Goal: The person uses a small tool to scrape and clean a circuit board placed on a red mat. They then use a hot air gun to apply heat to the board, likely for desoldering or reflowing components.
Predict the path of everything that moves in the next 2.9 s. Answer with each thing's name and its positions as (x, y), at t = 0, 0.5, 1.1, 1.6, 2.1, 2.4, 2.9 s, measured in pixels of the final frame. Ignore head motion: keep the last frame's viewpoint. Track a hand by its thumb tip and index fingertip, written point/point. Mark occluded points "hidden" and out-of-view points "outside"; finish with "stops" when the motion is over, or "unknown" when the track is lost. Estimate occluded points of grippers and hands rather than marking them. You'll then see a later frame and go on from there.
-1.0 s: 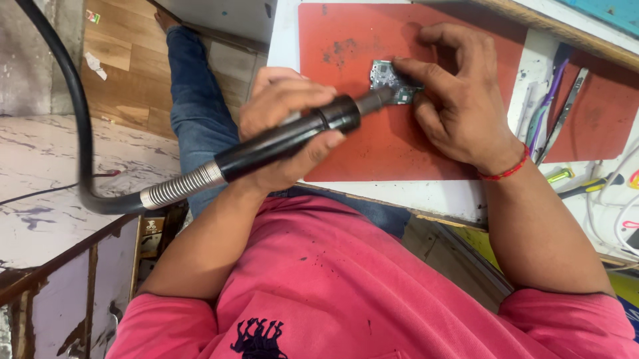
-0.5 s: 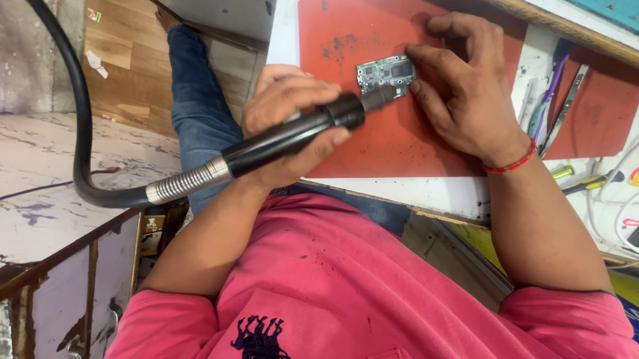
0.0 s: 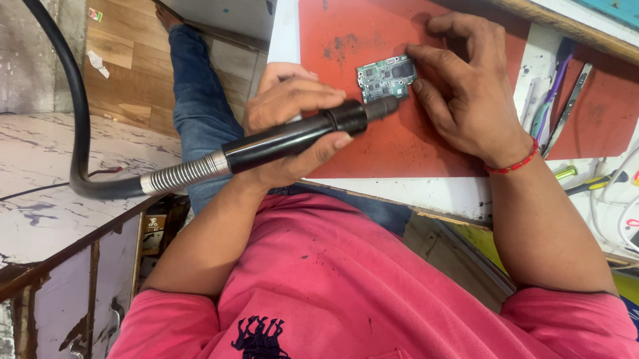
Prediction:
black hot air gun: (283, 141) (283, 138) (283, 136) (287, 148) (279, 134) (273, 126) (276, 126)
small green circuit board: (386, 79) (386, 78) (382, 89) (386, 87) (394, 64) stops
left hand: (351, 141)/(338, 100) (348, 134)/(332, 96) (345, 135)/(331, 95) (350, 146)/(337, 105) (339, 127)/(321, 90) (327, 111)/(308, 79) (336, 111)/(312, 75)
right hand: (418, 82)/(415, 54) (416, 83)/(414, 54) (411, 103)/(407, 66) (416, 90)/(415, 57) (420, 77)/(428, 51) stops

